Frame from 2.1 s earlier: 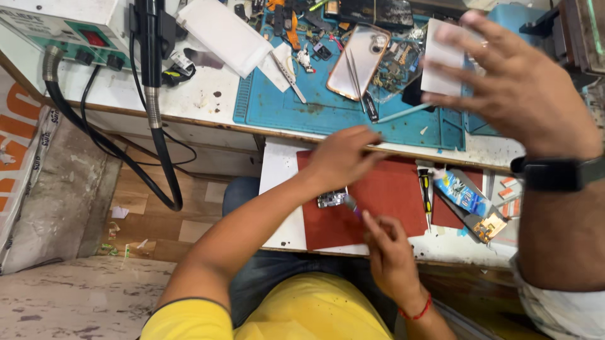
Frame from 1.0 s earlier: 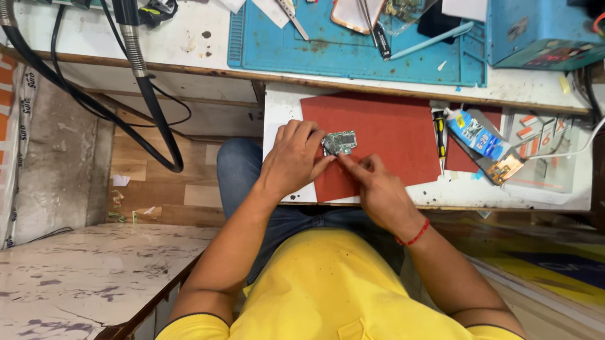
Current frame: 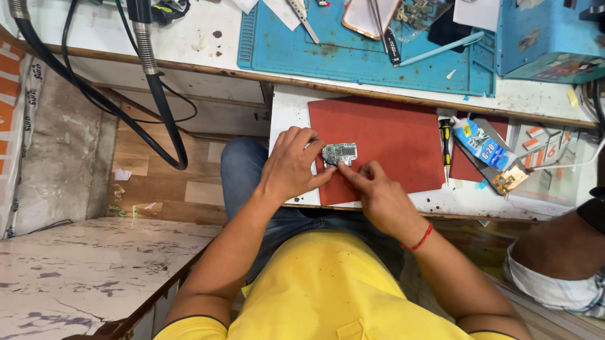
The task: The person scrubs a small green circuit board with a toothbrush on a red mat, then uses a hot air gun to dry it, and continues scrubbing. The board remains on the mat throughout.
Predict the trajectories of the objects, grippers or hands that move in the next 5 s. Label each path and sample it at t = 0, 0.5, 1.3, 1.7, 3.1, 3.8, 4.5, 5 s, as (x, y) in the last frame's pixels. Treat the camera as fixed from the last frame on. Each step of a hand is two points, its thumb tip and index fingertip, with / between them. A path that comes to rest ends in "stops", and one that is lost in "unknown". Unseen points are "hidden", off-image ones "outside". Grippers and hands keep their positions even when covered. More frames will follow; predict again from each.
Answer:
small green circuit board: (339, 154) (339, 155) (337, 152) (338, 154) (319, 161) (312, 167) (311, 158) (304, 162)
purple and teal toothbrush: (339, 165) (338, 165) (350, 153) (340, 166) (420, 148) (398, 141) (326, 158) (325, 166)
red mat: (376, 150) (376, 150) (376, 150) (376, 150) (361, 151) (339, 148) (327, 145) (327, 145)
left hand: (331, 171)/(323, 145) (331, 171)/(324, 147) (328, 169)/(320, 145) (329, 172)/(321, 147) (313, 174)/(301, 152) (309, 185)/(290, 167) (307, 175)/(293, 152) (303, 176)/(286, 155)
right hand: (365, 188)/(343, 160) (370, 183)/(344, 159) (370, 186)/(349, 156) (368, 189)/(349, 159) (408, 159)/(421, 142) (390, 158)/(401, 140) (345, 191)/(322, 164) (344, 189)/(324, 167)

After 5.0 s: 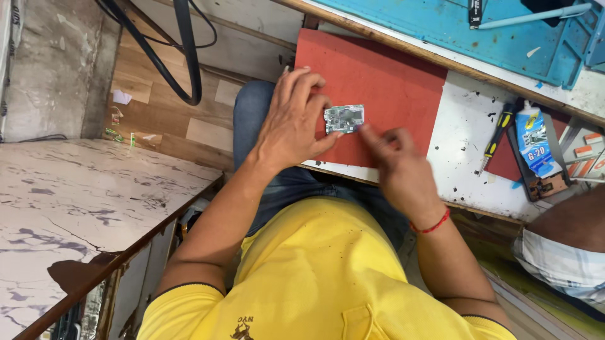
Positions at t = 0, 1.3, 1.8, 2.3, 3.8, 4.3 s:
small green circuit board: (344, 119) (344, 124) (344, 124) (343, 120) (324, 132) (314, 133)
purple and teal toothbrush: (364, 128) (352, 122) (361, 122) (363, 121) (349, 123) (331, 134)
left hand: (338, 135)/(324, 108) (456, 302)/(455, 242) (352, 150)/(342, 106) (338, 140)/(329, 110) (316, 149)/(303, 125) (305, 152)/(295, 127)
right hand: (380, 158)/(363, 129) (367, 151)/(353, 126) (377, 155)/(364, 129) (379, 155)/(369, 124) (369, 160)/(354, 127) (357, 167)/(333, 138)

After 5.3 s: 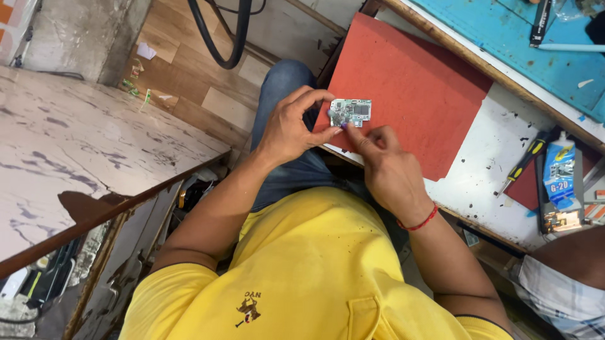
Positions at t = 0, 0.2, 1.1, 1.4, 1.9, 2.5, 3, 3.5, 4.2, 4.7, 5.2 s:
purple and teal toothbrush: (347, 127) (349, 129) (357, 129) (364, 120) (370, 101) (349, 122) (361, 116) (375, 105) (363, 109) (353, 128) (356, 126)
left hand: (337, 131)/(332, 99) (338, 131)/(332, 99) (339, 126)/(333, 93) (340, 126)/(332, 91) (338, 125)/(330, 90) (341, 123)/(333, 89) (344, 121)/(334, 92) (343, 123)/(333, 96) (340, 124)/(329, 92) (338, 130)/(326, 98) (336, 134)/(323, 101)
right hand: (370, 150)/(349, 121) (371, 156)/(352, 127) (382, 157)/(365, 129) (381, 149)/(366, 116) (384, 135)/(376, 104) (372, 152)/(355, 117) (382, 148)/(364, 111) (390, 144)/(379, 109) (379, 142)/(362, 108) (374, 150)/(353, 116) (376, 149)/(358, 119)

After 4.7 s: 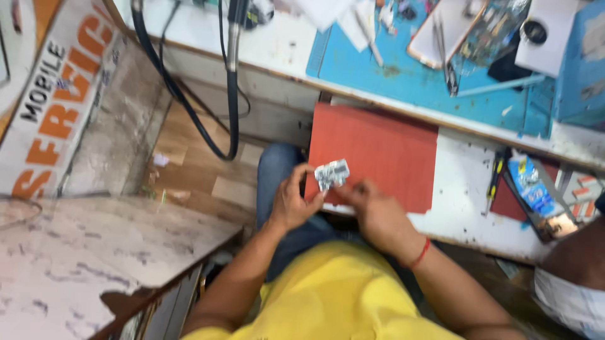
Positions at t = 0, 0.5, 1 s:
purple and teal toothbrush: (338, 188) (341, 186) (388, 162)
right hand: (359, 203)/(337, 178) (361, 202)/(342, 180) (399, 177)/(398, 156)

